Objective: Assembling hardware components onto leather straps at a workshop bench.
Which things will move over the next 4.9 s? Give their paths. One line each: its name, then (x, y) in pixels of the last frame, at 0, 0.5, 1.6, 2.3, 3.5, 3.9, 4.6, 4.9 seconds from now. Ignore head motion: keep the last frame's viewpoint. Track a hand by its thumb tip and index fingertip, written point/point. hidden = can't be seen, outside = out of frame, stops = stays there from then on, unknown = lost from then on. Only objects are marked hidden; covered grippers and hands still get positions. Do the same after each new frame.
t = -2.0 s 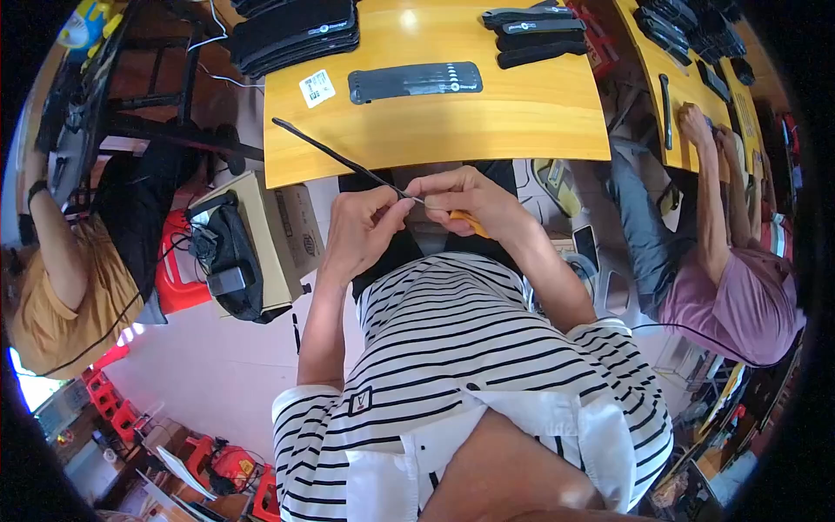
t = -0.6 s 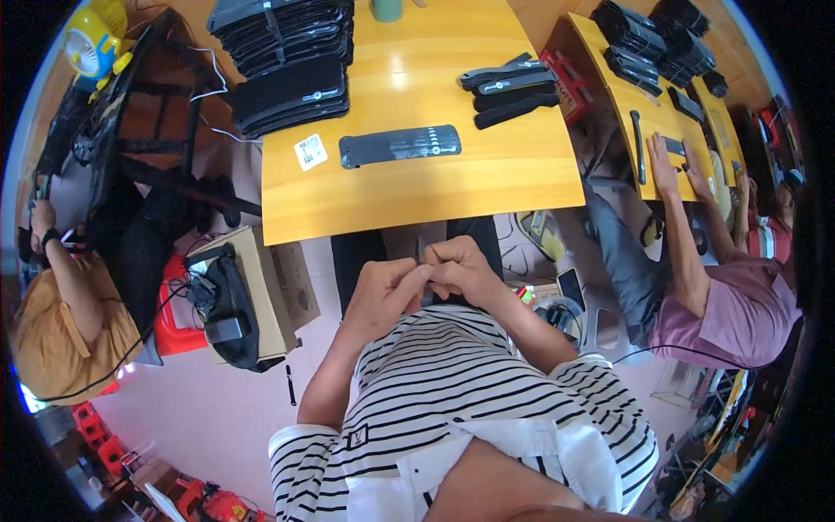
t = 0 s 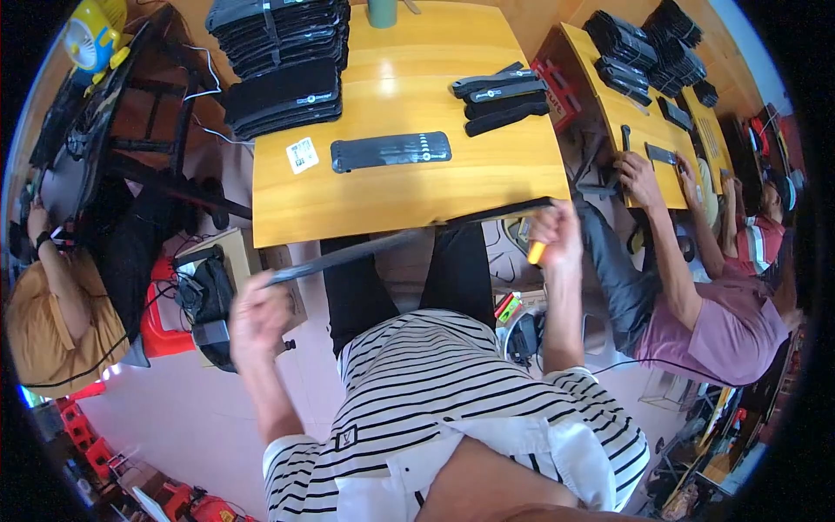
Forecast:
yellow-handled awl: (539, 245) (524, 239) hidden (483, 206) (473, 161) (469, 160) stops
black strap with white logo: (342, 256) (256, 219) (287, 192) stops
black strap with white logo: (496, 211) (500, 237) (384, 257) (393, 189) (391, 167) stops
left hand: (260, 271)/(254, 298) (248, 254)/(265, 264) (374, 230)/(402, 236) (333, 189)/(341, 185) (337, 168)/(334, 171) stops
right hand: (556, 197)/(561, 218) (521, 231)/(526, 246) (454, 255)/(444, 246) (459, 179)/(456, 184) (450, 162)/(456, 168) stops

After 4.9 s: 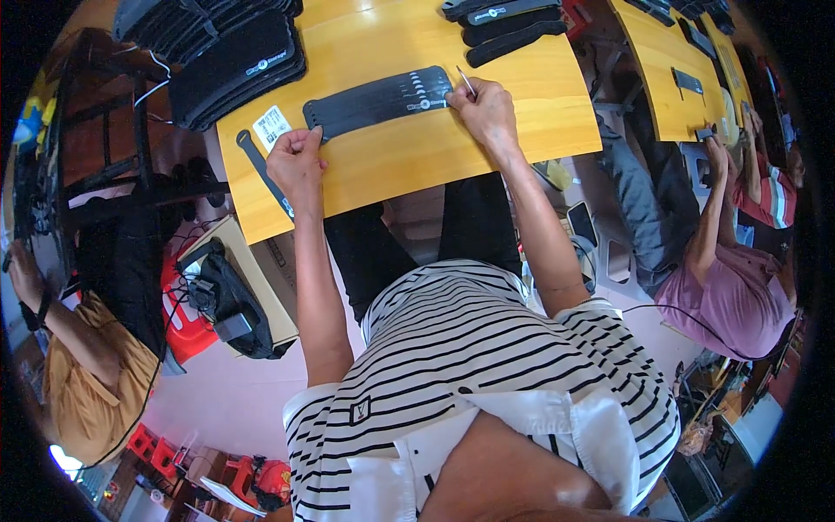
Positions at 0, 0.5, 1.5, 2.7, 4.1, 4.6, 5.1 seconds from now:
yellow-handled awl: (472, 91) (471, 93) (487, 99) (423, 62) hidden hidden (425, 254)
black strap with white logo: (264, 174) (264, 174) (264, 174) (264, 174) (290, 197) (337, 216) (312, 214)
left hand: (317, 128)/(314, 136) (316, 129)/(313, 137) (304, 136)/(298, 128) (406, 118)/(354, 77) (329, 222)/(343, 227) (354, 237)/(371, 234) (353, 226)/(369, 215)
right hand: (449, 96)/(461, 104) (449, 96)/(461, 104) (470, 91)/(469, 87) (400, 55)/(402, 51) (401, 217)/(398, 210) (384, 242)/(391, 247) (389, 239)/(394, 255)

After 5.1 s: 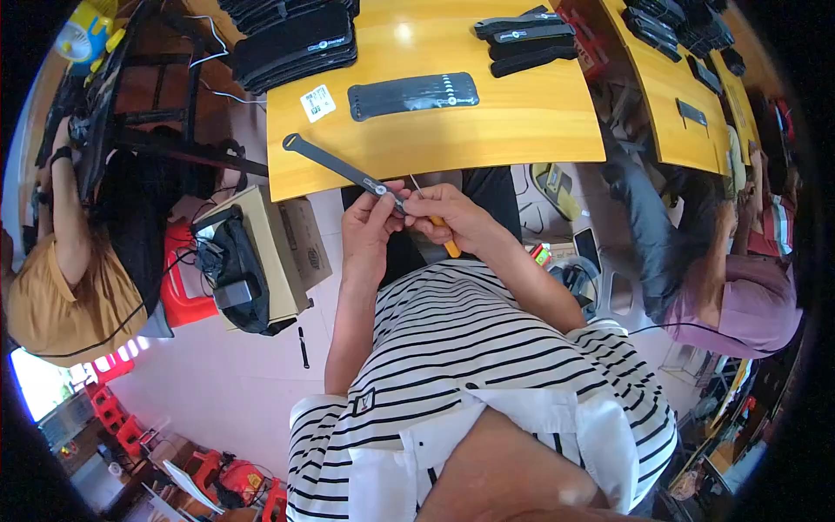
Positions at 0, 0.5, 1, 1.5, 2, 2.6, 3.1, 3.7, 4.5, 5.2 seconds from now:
yellow-handled awl: (438, 224) (403, 206) (405, 201) (413, 204) (420, 207) (421, 192) (422, 210) (410, 210) (444, 229) (448, 227)
black strap with white logo: (344, 168) (316, 179) (313, 182) (324, 194) (317, 207) (331, 181) (349, 166) (345, 180) (340, 206) (401, 235)
left hand: (377, 189)/(393, 184) (355, 183)/(368, 177) (362, 181)/(368, 171) (377, 182)/(370, 172) (391, 176)/(383, 168) (398, 180)/(392, 171) (402, 203)/(401, 196) (389, 199)/(392, 201) (397, 219)/(389, 231) (399, 229)/(397, 250)
right hand: (408, 204)/(410, 222) (407, 209)/(392, 186) (415, 203)/(392, 177) (419, 205)/(395, 176) (412, 198)/(400, 176) (426, 199)/(404, 180) (431, 208)/(415, 196) (420, 212)/(400, 194) (422, 221)/(400, 213) (407, 242)/(408, 238)

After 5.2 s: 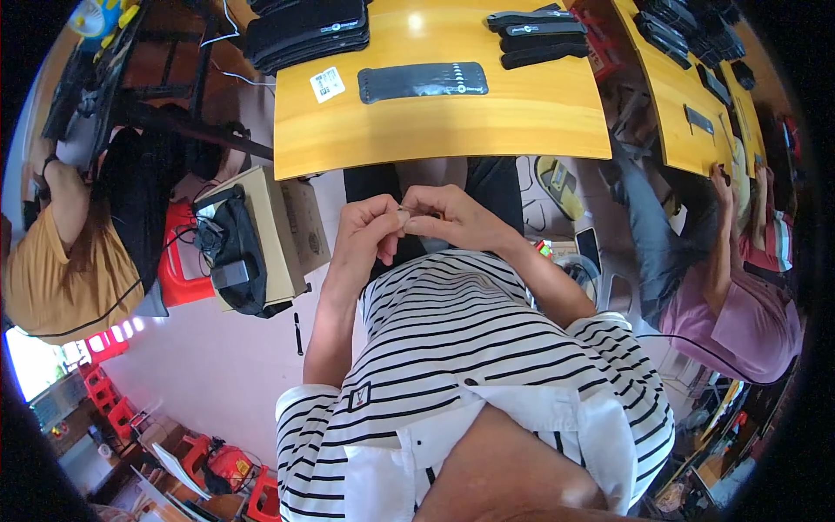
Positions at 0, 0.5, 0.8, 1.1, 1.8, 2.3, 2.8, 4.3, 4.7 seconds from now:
yellow-handled awl: (451, 212) (454, 210) (457, 208) (493, 203) (567, 193) (575, 208) (566, 188) hidden hidden
black strap with white logo: (403, 213) (424, 206) (434, 186) (433, 186) (376, 169) (276, 203) (202, 209) (310, 143) (310, 143)
black strap with white logo: hidden hidden hidden hidden (511, 156) (538, 159) (546, 206) (474, 207) (440, 178)
left hand: (401, 210)/(398, 232) (418, 201)/(409, 224) (428, 186)/(419, 212) (429, 182)/(422, 213) (307, 171)/(306, 197) (235, 213)/(238, 233) (193, 226)/(208, 221) (457, 196)/(482, 228) (453, 162)/(470, 168)
right hand: (409, 224)/(410, 221) (431, 204)/(438, 217) (437, 182)/(443, 198) (433, 191)/(447, 208) (569, 147)/(574, 166) (586, 163)/(589, 178) (562, 189)/(576, 209) (541, 229)/(540, 213) (521, 197)/(515, 192)

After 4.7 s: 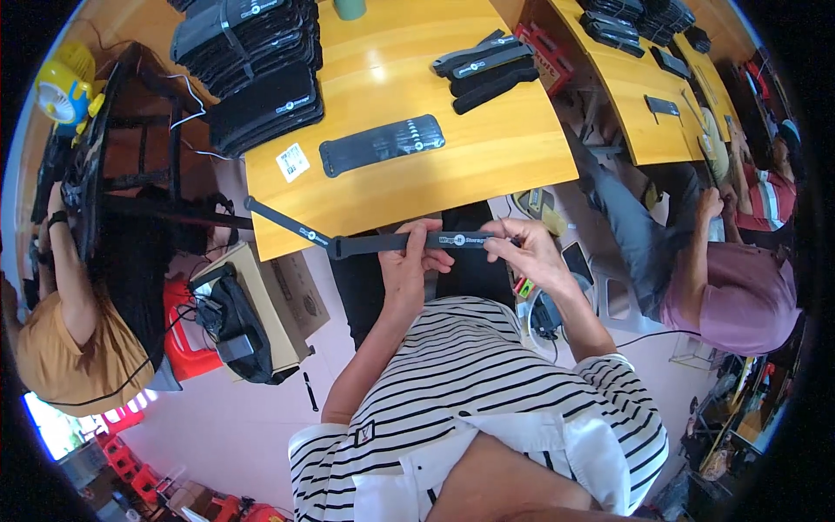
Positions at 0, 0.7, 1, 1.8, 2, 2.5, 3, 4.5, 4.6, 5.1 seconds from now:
yellow-handled awl: hidden (482, 164) (464, 145) (460, 143) (458, 143) (460, 142) (457, 144) (436, 104) (423, 112) (418, 117)
black strap with white logo: (411, 241) (390, 183) (385, 160) stops
left hand: (420, 225)/(438, 226) (332, 197)/(332, 192) (332, 173)/(330, 172) (332, 174)/(329, 173) (331, 173)/(327, 173) (332, 170)/(328, 173) (331, 171)/(326, 173) (368, 157)/(338, 136) (410, 159)/(373, 123) (418, 167)/(377, 125)
right hand: (490, 244)/(485, 239) (455, 168)/(461, 175) (444, 148)/(454, 155) (444, 147)/(455, 154) (442, 148)/(453, 154) (443, 147)/(454, 153) (442, 148)/(452, 154) (429, 111)/(439, 111) (395, 108)/(407, 101) (389, 114)/(398, 107)

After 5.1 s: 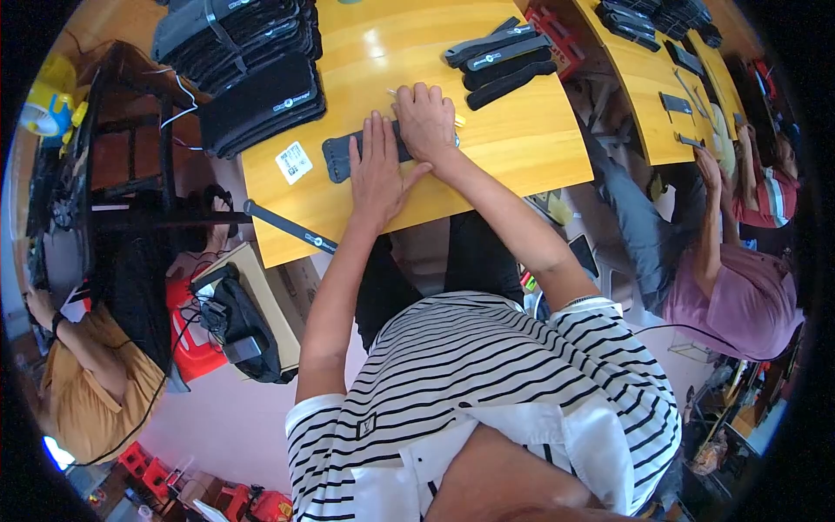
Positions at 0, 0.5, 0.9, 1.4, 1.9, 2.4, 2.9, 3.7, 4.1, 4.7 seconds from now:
yellow-handled awl: (428, 110) (455, 108) (473, 189) (475, 172) (476, 157) (476, 142) (471, 141) (469, 144) stops
black strap with white logo: (291, 228) (291, 228) (299, 221) (342, 245) (392, 221) (400, 162) stops
left hand: (429, 164)/(384, 120) (349, 165)/(312, 137) (263, 207)/(252, 203) (308, 231)/(297, 225) (328, 220)/(329, 212) (339, 167)/(338, 169) (339, 168)/(335, 172) stops
right hand: (396, 106)/(406, 99) (429, 100)/(435, 94) (472, 184)/(471, 179) (375, 240)/(374, 219) (458, 216)/(462, 230) (456, 147)/(466, 154) (457, 142)/(465, 149) stops

